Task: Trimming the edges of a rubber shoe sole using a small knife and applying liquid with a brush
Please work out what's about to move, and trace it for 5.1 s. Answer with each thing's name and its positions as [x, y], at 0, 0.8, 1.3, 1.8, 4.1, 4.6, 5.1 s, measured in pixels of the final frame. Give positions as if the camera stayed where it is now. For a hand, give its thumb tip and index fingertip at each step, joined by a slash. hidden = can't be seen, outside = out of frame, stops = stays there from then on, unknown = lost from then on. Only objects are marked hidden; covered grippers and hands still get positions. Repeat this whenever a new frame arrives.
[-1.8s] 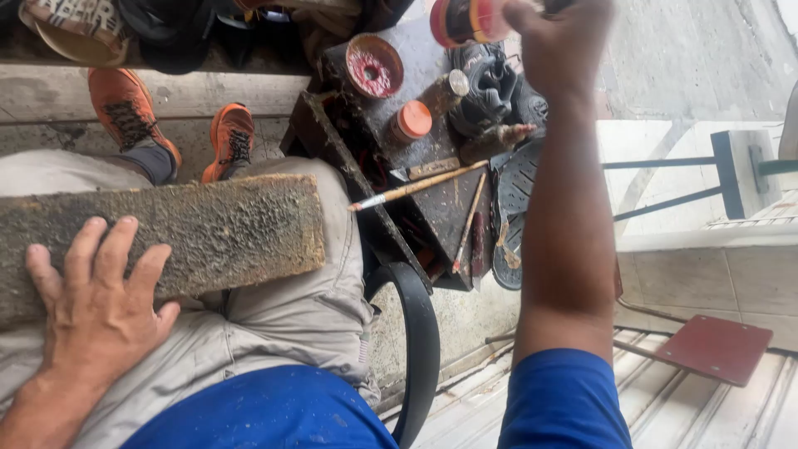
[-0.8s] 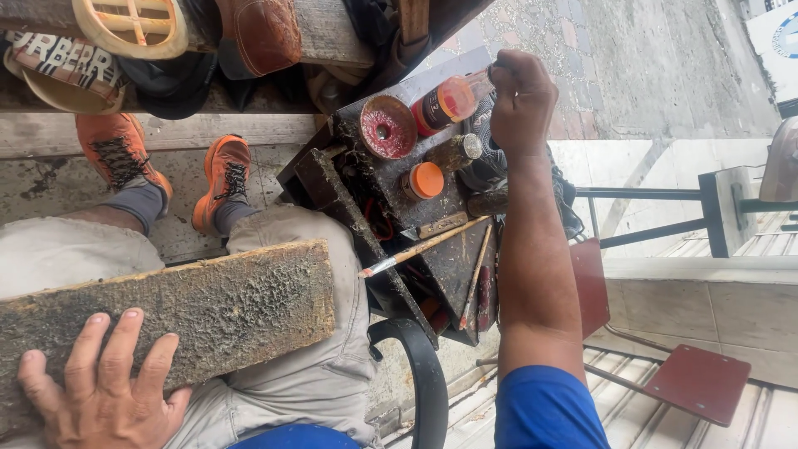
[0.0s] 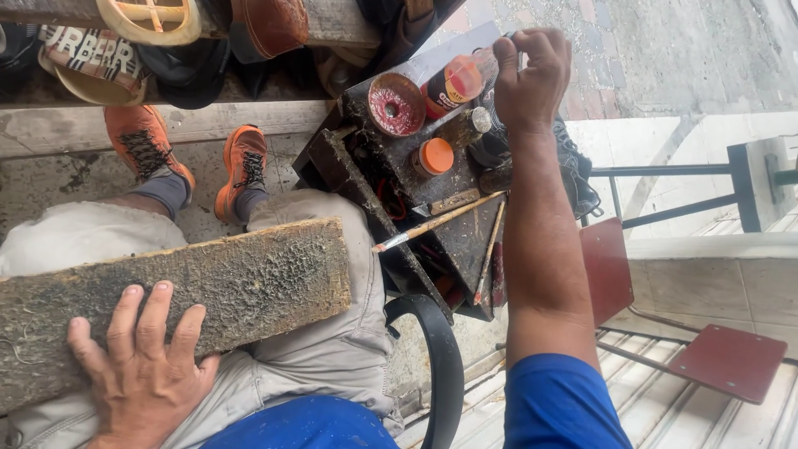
clear plastic bottle with red liquid: [461, 81] [445, 121] stops
orange funnel-like bowl with pink residue: [395, 105] [409, 150] [478, 239] [474, 245] stops
dark rubber shoe sole with tan patches: [553, 243] [553, 243] [553, 243] [553, 243] [549, 239] [605, 287] [268, 329]
left hand: [206, 348]/[195, 314] [205, 353]/[196, 313] [179, 363]/[193, 264] [201, 373]/[218, 279] [135, 351]/[129, 334] unknown
right hand: [502, 38]/[511, 49] [414, 190]/[395, 174] [470, 269]/[462, 261] [547, 284]/[559, 279] [559, 279]/[562, 267] [630, 304]/[628, 293] [412, 409]/[418, 372]

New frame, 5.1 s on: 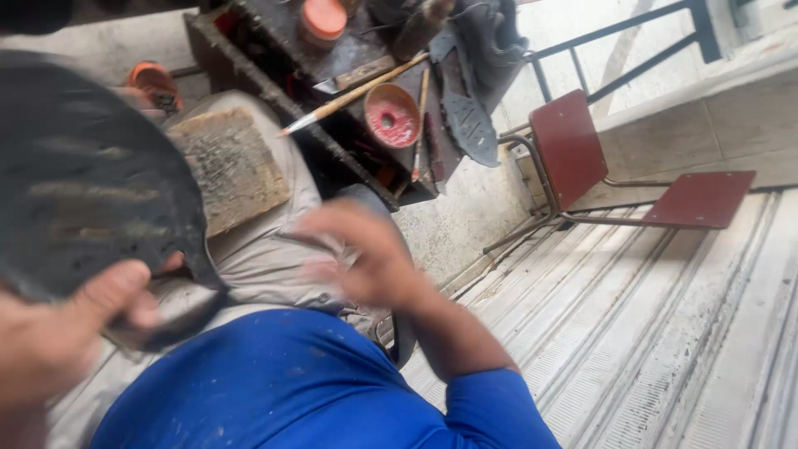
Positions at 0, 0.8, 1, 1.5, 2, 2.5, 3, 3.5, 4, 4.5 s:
dark rubber shoe sole with tan patches: [106, 200] outside outside outside outside outside outside outside outside outside
small knife with dark red handle: [434, 150] [488, 150] [507, 150] [219, 171] [226, 161] [226, 157] [230, 160] [238, 171] [224, 150] [213, 138]
left hand: [128, 275]/[155, 295] [165, 201]/[153, 185] [173, 194]/[161, 185] [174, 199]/[151, 184] [172, 203]/[149, 184] [181, 210]/[152, 187] [182, 209]/[164, 185] [186, 214]/[162, 188] [181, 213]/[156, 190] [185, 226]/[176, 199]
right hand: [311, 264]/[308, 223] [457, 160]/[471, 139] [469, 161]/[479, 141] [187, 191]/[184, 174] [188, 181]/[182, 172] [191, 183]/[189, 171] [198, 193]/[199, 174] [197, 199]/[199, 184] [191, 182]/[194, 164] [178, 166]/[177, 145]

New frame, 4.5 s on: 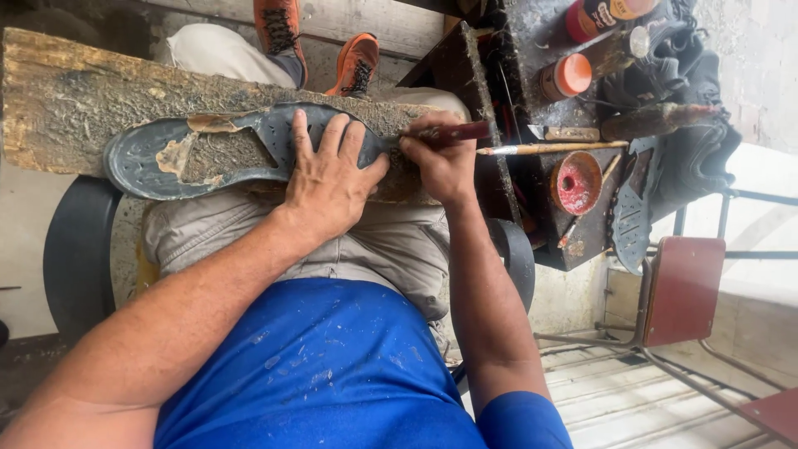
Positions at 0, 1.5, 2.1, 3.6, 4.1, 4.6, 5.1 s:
dark rubber shoe sole with tan patches: [243, 150] [327, 172] [346, 190] [333, 191] stops
small knife with dark red handle: [445, 132] [425, 153] [443, 133] [384, 174] [402, 169] [383, 192] [397, 180]
left hand: [373, 185]/[381, 161] [336, 159]/[316, 132] [346, 151]/[339, 137] [342, 157]/[326, 135] [340, 156]/[327, 134] [336, 176]/[333, 129] [333, 177]/[334, 131]
right hand: [401, 138]/[415, 123] [392, 143]/[402, 132] [406, 125]/[411, 116] [360, 143]/[362, 139] [381, 134]/[378, 131] [352, 159]/[354, 159] [365, 147]/[365, 148]

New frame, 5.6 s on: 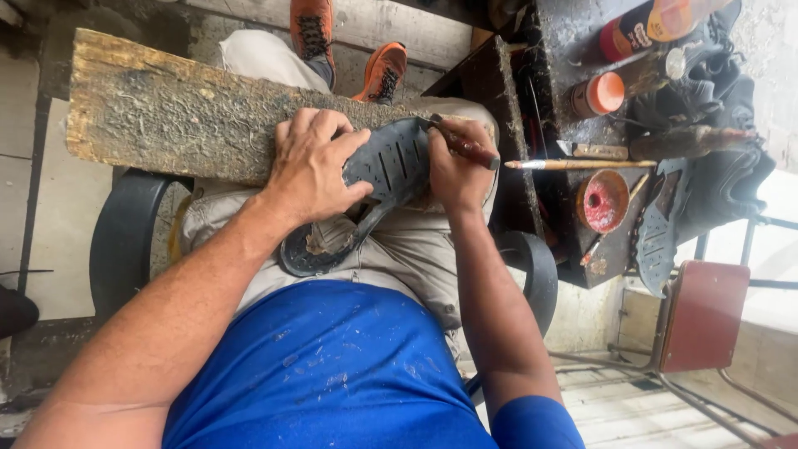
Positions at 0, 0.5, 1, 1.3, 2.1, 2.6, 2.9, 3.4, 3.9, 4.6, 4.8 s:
dark rubber shoe sole with tan patches: [364, 193] [369, 191] [369, 189] [369, 190] [356, 193] [355, 195] [355, 194] [356, 195] [356, 193] [421, 145] [415, 149]
small knife with dark red handle: [463, 143] [441, 202] [439, 204] [461, 170] [409, 201] [404, 201] [401, 208] [401, 211] [409, 194] [494, 184] [462, 155]
left hand: [363, 189]/[364, 136] [382, 142]/[376, 115] [386, 133]/[371, 99] [342, 166]/[348, 133] [338, 187]/[335, 157] [340, 189]/[333, 160] [339, 190]/[333, 162] [339, 192]/[331, 163] [339, 191]/[331, 164] [396, 135]/[392, 125] [389, 174]/[391, 123]
right hand: [428, 136]/[430, 131] [399, 210]/[406, 206] [402, 212]/[410, 208] [423, 161]/[427, 153] [363, 189]/[363, 183] [364, 182]/[366, 175] [361, 191]/[360, 187] [366, 184]/[367, 182] [370, 172]/[373, 168] [444, 170]/[461, 156] [426, 151]/[431, 137]

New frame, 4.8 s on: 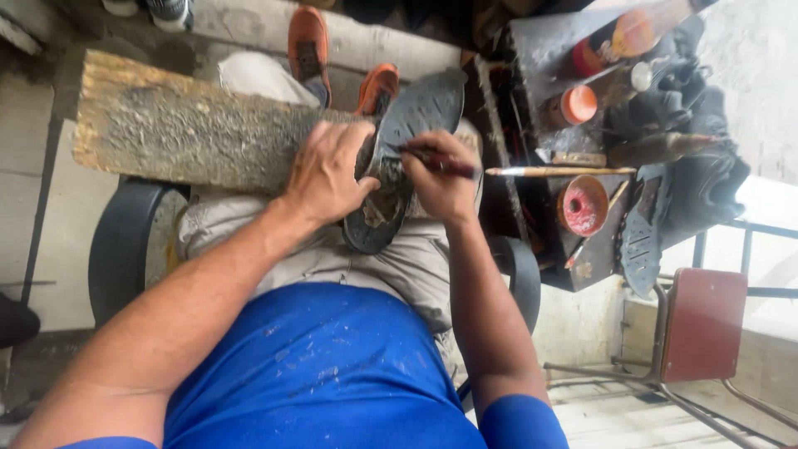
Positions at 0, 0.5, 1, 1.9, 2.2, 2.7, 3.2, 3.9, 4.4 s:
small knife with dark red handle: [440, 161] [431, 173] [420, 197] [428, 201] [415, 199] [356, 190] [343, 183] [395, 145] [427, 143]
left hand: [373, 181]/[373, 132] [366, 191]/[379, 96] [361, 201]/[381, 102] [352, 224]/[387, 113] [349, 228]/[387, 125] [355, 217]/[382, 123] [347, 218]/[385, 133] [373, 198]/[376, 163] [367, 172]/[365, 167]
right hand: [407, 158]/[410, 144] [397, 167]/[400, 165] [391, 183]/[389, 185] [390, 187]/[393, 194] [380, 195]/[382, 194] [356, 195]/[369, 191] [353, 198]/[368, 185] [389, 179]/[389, 172] [381, 172]/[406, 167]

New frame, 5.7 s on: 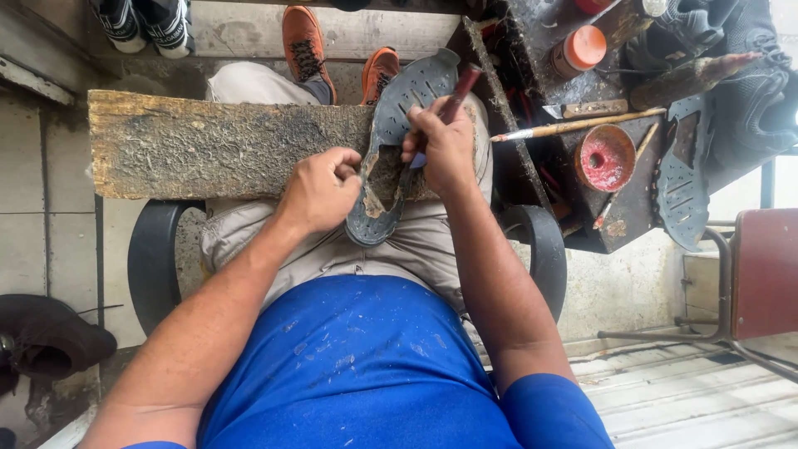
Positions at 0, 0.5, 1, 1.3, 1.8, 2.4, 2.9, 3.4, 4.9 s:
dark rubber shoe sole with tan patches: [395, 143] [390, 144] [392, 142] [391, 142] [400, 142] [394, 138] [394, 141] [403, 139] [329, 221]
small knife with dark red handle: [449, 110] [409, 111] [407, 108] [430, 102] [431, 103] [433, 102] [397, 107] [390, 108] [384, 258]
left hand: [358, 180]/[360, 164] [345, 163]/[358, 152] [267, 140]/[279, 131] [367, 161]/[369, 139] [366, 127]/[373, 114] [373, 135]/[371, 124] [369, 117]/[362, 118] [377, 129]/[375, 114] [319, 180]/[305, 192]
right hand: [413, 109]/[427, 116] [377, 143]/[390, 138] [384, 140]/[389, 138] [395, 126]/[404, 129] [397, 117]/[410, 123] [398, 115]/[411, 125] [383, 150]/[393, 139] [386, 151]/[392, 138] [386, 247]/[397, 204]

